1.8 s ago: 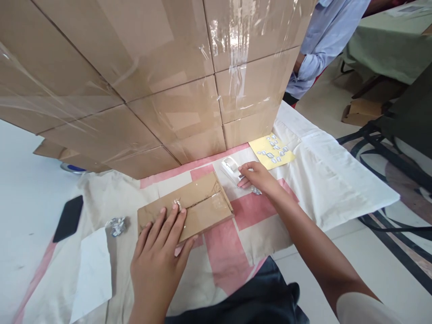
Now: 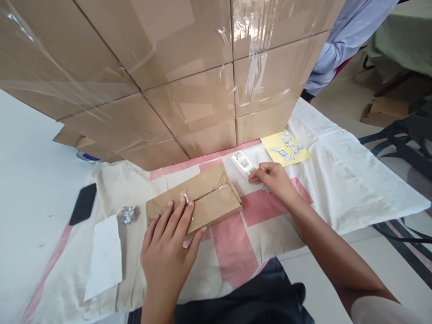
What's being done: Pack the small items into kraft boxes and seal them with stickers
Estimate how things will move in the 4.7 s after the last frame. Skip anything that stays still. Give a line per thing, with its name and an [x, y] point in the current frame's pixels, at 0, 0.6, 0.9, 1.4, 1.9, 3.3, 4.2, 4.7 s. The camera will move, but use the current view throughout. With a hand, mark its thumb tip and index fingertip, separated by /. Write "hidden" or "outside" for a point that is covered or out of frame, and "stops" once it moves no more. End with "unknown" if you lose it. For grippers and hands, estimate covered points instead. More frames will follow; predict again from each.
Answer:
left hand: [198, 226]/[192, 203] [198, 225]/[191, 203] [199, 225]/[191, 204] [197, 225]/[190, 206] [197, 225]/[189, 206] [198, 224]/[190, 203] [194, 224]/[192, 206] [198, 216]/[195, 200]
right hand: [254, 174]/[268, 178] [247, 173]/[264, 183] [246, 176]/[261, 188] [246, 179]/[259, 190] [244, 177]/[259, 189] [243, 176]/[255, 191] [243, 178]/[248, 193] [249, 176]/[254, 193]

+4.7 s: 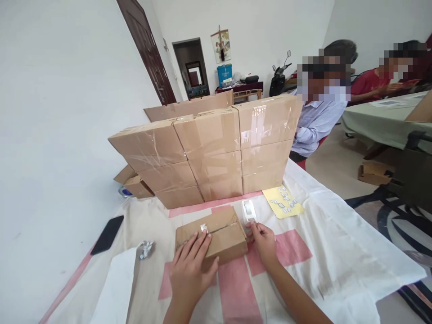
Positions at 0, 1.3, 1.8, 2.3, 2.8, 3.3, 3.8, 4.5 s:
left hand: [211, 252]/[210, 236] [213, 265]/[212, 246] [213, 255]/[210, 238] [210, 261]/[210, 251] [206, 268]/[209, 268] [227, 289]/[230, 289] [263, 249]/[269, 253] [271, 231]/[273, 238]
right hand: [251, 221]/[257, 238] [248, 224]/[258, 237] [246, 227]/[260, 243] [252, 224]/[262, 241] [244, 254]/[257, 274] [293, 256]/[296, 244] [344, 287]/[328, 261] [359, 263]/[346, 252]

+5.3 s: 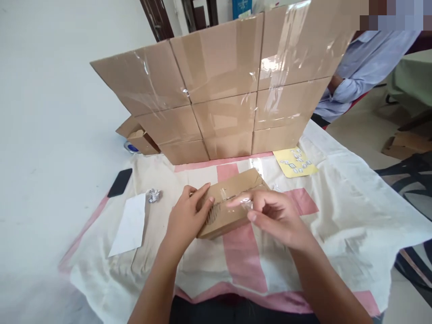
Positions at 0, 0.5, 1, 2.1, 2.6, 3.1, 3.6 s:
small kraft cardboard box: [229, 202] [221, 196] [219, 195] [230, 200] stops
strip of clear tape: [244, 203] [218, 218] [211, 224] [205, 213] stops
left hand: [210, 195]/[209, 184] [197, 210]/[199, 202] [206, 214]/[209, 215] [202, 209]/[202, 205] [203, 206]/[198, 185] [206, 202]/[203, 188] [206, 197]/[203, 189]
right hand: [246, 211]/[269, 223] [217, 228]/[225, 238] [214, 234]/[215, 243] [219, 213]/[212, 195] stops

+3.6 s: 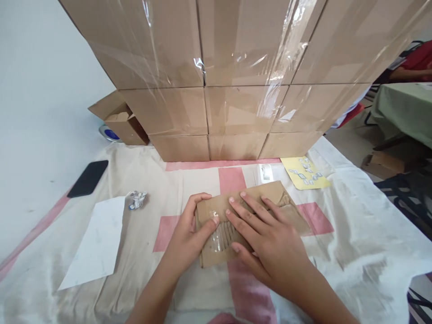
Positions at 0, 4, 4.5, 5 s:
small kraft cardboard box: [250, 221] [242, 227] stops
strip of clear tape: [216, 232] [207, 232] stops
right hand: [236, 236]/[227, 213] [310, 176]/[302, 176] [308, 176]/[300, 177] [307, 167]/[299, 167]

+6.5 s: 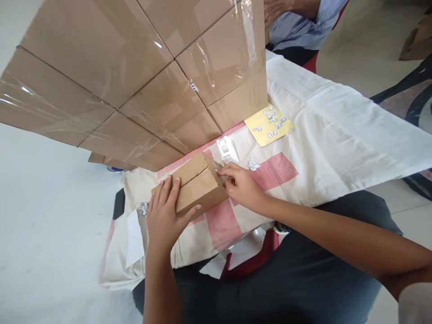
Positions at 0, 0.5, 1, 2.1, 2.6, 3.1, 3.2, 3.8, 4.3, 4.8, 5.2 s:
bunch of small white stickers: [254, 166] [254, 166] [254, 166] [254, 166] [225, 174] [221, 187] [217, 186] [215, 186] [213, 184] [214, 177] [218, 175]
left hand: [197, 203]/[178, 178] [194, 204]/[179, 180] [193, 207]/[180, 181] [193, 207]/[179, 182] [200, 205]/[193, 199] [216, 183]/[200, 173] [213, 183]/[197, 175] [213, 185]/[198, 177] [207, 185]/[194, 177] [211, 180]/[202, 172] [221, 182]/[213, 174]
right hand: [228, 182]/[215, 178] [227, 176]/[214, 171] [222, 178]/[217, 179] [260, 160]/[256, 163] [230, 171]/[224, 161] [229, 181]/[231, 184] [228, 186]/[239, 194] [222, 189]/[228, 194] [222, 189]/[226, 194] [225, 179]/[233, 188] [224, 176]/[235, 183]

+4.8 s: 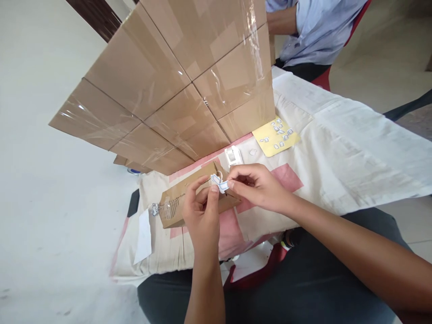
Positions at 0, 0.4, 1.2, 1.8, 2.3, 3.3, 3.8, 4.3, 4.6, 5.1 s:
bunch of small white stickers: [219, 183] [222, 181] [220, 181] [221, 181] [221, 184] [219, 185] [201, 180] [277, 166] [277, 148] [261, 142]
single small white sticker: hidden hidden hidden hidden hidden [230, 192] [237, 169] [288, 109] [314, 96] [280, 119]
left hand: [215, 185]/[208, 178] [224, 187]/[217, 180] [221, 192]/[218, 182] [222, 194]/[221, 184] [221, 193]/[214, 183] [216, 195]/[210, 187] [201, 188]/[194, 181] [274, 166]/[275, 165] [278, 145]/[279, 142] [264, 137]/[264, 138]
right hand: [227, 185]/[234, 193] [226, 182]/[236, 189] [230, 186]/[230, 187] [231, 186]/[232, 192] [232, 190]/[236, 197] [233, 194]/[241, 201] [242, 172]/[252, 182] [292, 113]/[291, 125] [316, 101]/[310, 109] [284, 122]/[283, 128]

